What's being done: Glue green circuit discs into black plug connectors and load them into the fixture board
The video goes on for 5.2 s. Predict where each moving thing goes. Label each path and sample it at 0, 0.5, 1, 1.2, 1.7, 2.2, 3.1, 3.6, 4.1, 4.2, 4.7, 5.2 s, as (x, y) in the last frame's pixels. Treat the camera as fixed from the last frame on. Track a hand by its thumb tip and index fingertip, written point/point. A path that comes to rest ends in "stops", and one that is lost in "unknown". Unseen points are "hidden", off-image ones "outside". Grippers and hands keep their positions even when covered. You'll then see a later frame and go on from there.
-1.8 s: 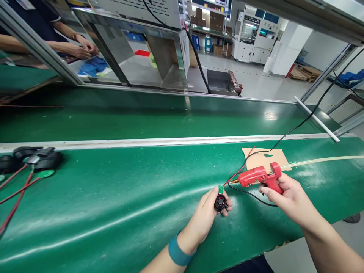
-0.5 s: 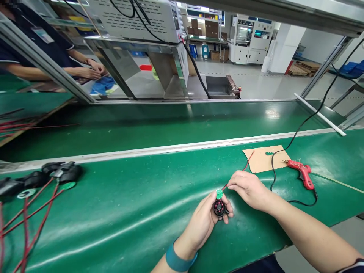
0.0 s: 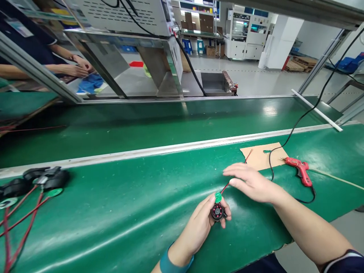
black plug connector with green disc and red wire: (217, 211) (220, 208) (221, 204) (220, 206) (221, 207) (221, 206) (221, 210) (222, 209) (222, 208) (222, 208) (222, 211) (223, 211)
left hand: (217, 194)/(228, 207) (217, 197)/(226, 208) (222, 205)/(227, 207) (223, 206)/(227, 206) (220, 201)/(227, 205) (220, 205)/(226, 205) (224, 207)/(227, 212) (225, 206)/(227, 211) (221, 206)/(227, 207) (223, 208)/(228, 209) (224, 209)/(228, 211) (225, 211)/(229, 211)
right hand: (232, 180)/(230, 183) (233, 197)/(234, 207) (232, 207)/(235, 216) (230, 210)/(233, 217) (231, 205)/(234, 216) (232, 208)/(234, 215) (237, 207)/(236, 217) (236, 207)/(237, 219) (232, 211)/(236, 219) (233, 213)/(237, 220) (234, 217)/(240, 224) (234, 218)/(239, 226)

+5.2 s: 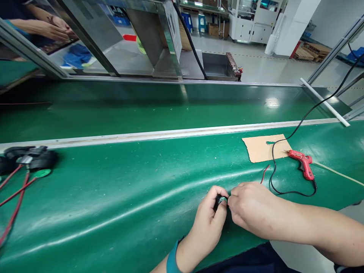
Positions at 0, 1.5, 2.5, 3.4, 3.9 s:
left hand: (224, 201)/(228, 201) (221, 201)/(226, 195) (217, 199)/(222, 194) (219, 203)/(225, 196) (218, 200)/(224, 190)
right hand: (233, 208)/(238, 216) (230, 218)/(231, 210) (249, 179)/(246, 187) (227, 209)/(218, 203) (228, 206)/(220, 202)

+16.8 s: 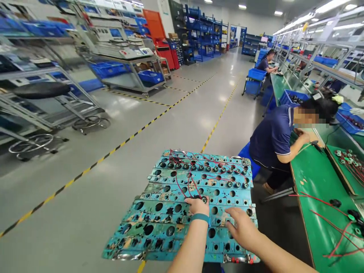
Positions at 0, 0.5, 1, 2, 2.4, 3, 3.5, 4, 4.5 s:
black plug connector with green disc and red wire: (210, 193) (212, 188) (213, 187) (214, 186) (209, 185) (206, 187) (205, 186) (204, 186) (205, 180)
black plug connector with green disc and red wire: (212, 193) (219, 188) (218, 185) (222, 184) (215, 183) stops
right hand: (230, 224)/(224, 211) (224, 190)/(216, 184) (218, 187)/(219, 185) (222, 185)/(225, 184) (220, 183)/(222, 183) (214, 186)/(215, 182) (216, 183)/(217, 180) (213, 187)/(215, 182) (225, 189)/(225, 187)

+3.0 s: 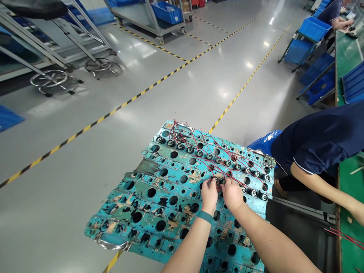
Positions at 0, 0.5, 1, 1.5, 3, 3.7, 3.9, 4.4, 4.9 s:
left hand: (214, 178)/(214, 177) (212, 178)/(213, 178) (210, 178)/(211, 178) (216, 189)/(217, 185) (237, 202)/(249, 189) (217, 195)/(231, 182) (215, 191)/(229, 180) (212, 191)/(224, 178) (204, 184)/(216, 174)
right hand: (223, 186)/(225, 180) (226, 183)/(228, 178) (221, 186)/(224, 180) (237, 196)/(236, 191) (240, 195)/(240, 186) (225, 197)/(225, 187) (221, 190)/(221, 180) (218, 190)/(220, 180) (207, 185)/(210, 179)

